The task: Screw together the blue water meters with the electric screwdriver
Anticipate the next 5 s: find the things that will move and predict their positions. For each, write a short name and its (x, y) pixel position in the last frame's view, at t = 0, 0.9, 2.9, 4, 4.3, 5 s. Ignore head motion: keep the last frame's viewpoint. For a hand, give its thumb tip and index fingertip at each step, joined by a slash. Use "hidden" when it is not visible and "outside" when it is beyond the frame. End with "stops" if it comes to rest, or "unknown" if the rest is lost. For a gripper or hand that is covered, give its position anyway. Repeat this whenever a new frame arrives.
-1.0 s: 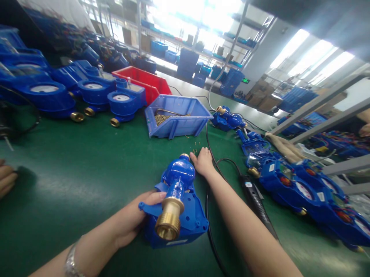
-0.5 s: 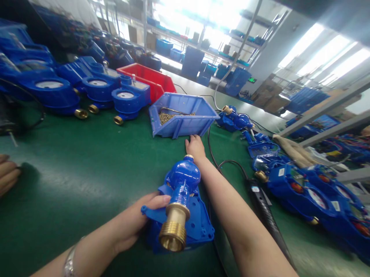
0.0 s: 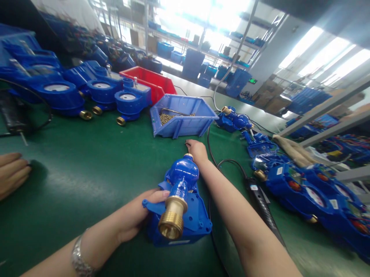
left hand: (173, 191)/(182, 198) (177, 199)/(178, 202) (177, 204)/(176, 201) (174, 202)/(181, 203) (176, 203)/(181, 203) (175, 197)/(184, 204)
right hand: (184, 146)/(185, 143) (195, 159)/(196, 155) (202, 183)/(205, 187) (194, 155)/(195, 154) (210, 165)/(210, 170) (171, 237)/(169, 242)

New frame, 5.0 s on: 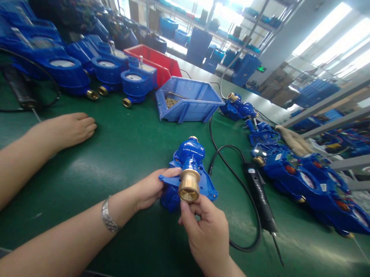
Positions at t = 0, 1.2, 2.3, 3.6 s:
blue water meter with brass fittings: (187, 175) (191, 184) (193, 186) (193, 190)
black electric screwdriver: (260, 200) (362, 198) (270, 145) (341, 212)
left hand: (183, 172)/(190, 178) (187, 177)/(192, 184) (189, 183)/(193, 180) (191, 186)/(193, 183)
right hand: (181, 201)/(179, 205) outside (235, 152)/(248, 142) (312, 197)/(338, 171)

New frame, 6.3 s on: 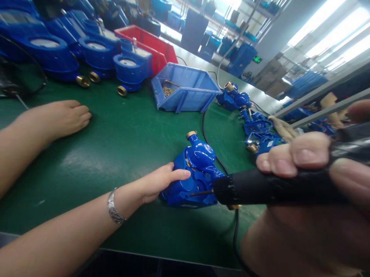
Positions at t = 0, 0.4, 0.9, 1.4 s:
blue water meter with brass fittings: (194, 174) (194, 168) (193, 165) (199, 179)
black electric screwdriver: (301, 178) (272, 156) (253, 153) (296, 176)
left hand: (192, 173)/(191, 168) (195, 175)/(195, 167) (194, 175)/(194, 166) (189, 165)/(186, 178)

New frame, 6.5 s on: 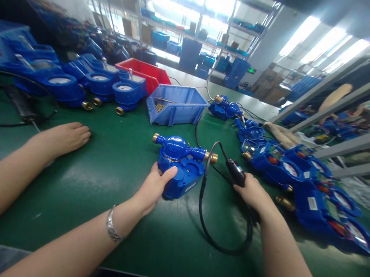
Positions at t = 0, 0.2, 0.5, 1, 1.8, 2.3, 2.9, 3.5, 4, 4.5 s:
blue water meter with brass fittings: (179, 165) (181, 164) (184, 167) (178, 168) (183, 181) (187, 180) (196, 183) (199, 186) (196, 185) (183, 190)
black electric screwdriver: (244, 189) (240, 184) (252, 196) stops
left hand: (175, 163)/(169, 159) (166, 154)/(154, 144) (199, 147)/(199, 142) (210, 165)/(202, 156) (180, 179)/(181, 163) (191, 184)/(188, 168) (189, 174)/(189, 155) (192, 215)/(182, 190) (188, 194)/(202, 177) (188, 187)/(189, 176)
right hand: (236, 183)/(239, 177) (234, 180)/(238, 173) (192, 217)/(187, 213) (194, 197)/(194, 173) (198, 167)/(191, 158) (202, 162)/(193, 158) (214, 169)/(206, 166) (223, 169)/(206, 166) (225, 165)/(203, 172) (193, 187)/(201, 157)

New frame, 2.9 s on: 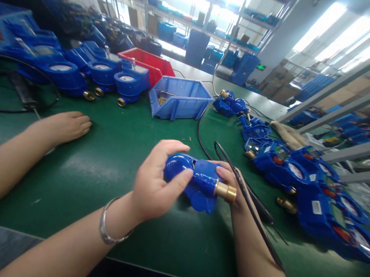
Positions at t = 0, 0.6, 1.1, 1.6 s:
blue water meter with brass fittings: (195, 179) (199, 182) (195, 181) (182, 185)
left hand: (188, 169)/(189, 149) (189, 211)/(179, 185) (186, 189)/(202, 173) (186, 183)/(189, 172)
right hand: (215, 165)/(207, 163) (224, 167)/(206, 162) (227, 162)/(203, 168) (192, 183)/(202, 153)

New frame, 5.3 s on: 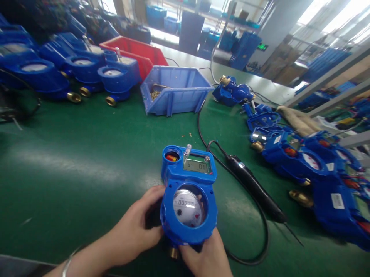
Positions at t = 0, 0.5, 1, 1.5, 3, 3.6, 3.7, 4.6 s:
blue water meter with brass fittings: (188, 196) (197, 199) (206, 185) (205, 198) (205, 192) (204, 192) (204, 193) (201, 201)
left hand: (170, 226)/(177, 189) (191, 181)/(193, 171) (183, 187)/(184, 178) (201, 246)/(199, 189) (189, 223)/(201, 192) (192, 222)/(200, 187) (192, 221)/(199, 186) (208, 265)/(197, 189)
right hand: (177, 229)/(189, 191) (213, 196)/(224, 163) (225, 175)/(214, 160) (228, 172)/(202, 173) (228, 175)/(201, 174) (227, 179)/(206, 175) (225, 177)/(206, 174) (224, 174)/(199, 179)

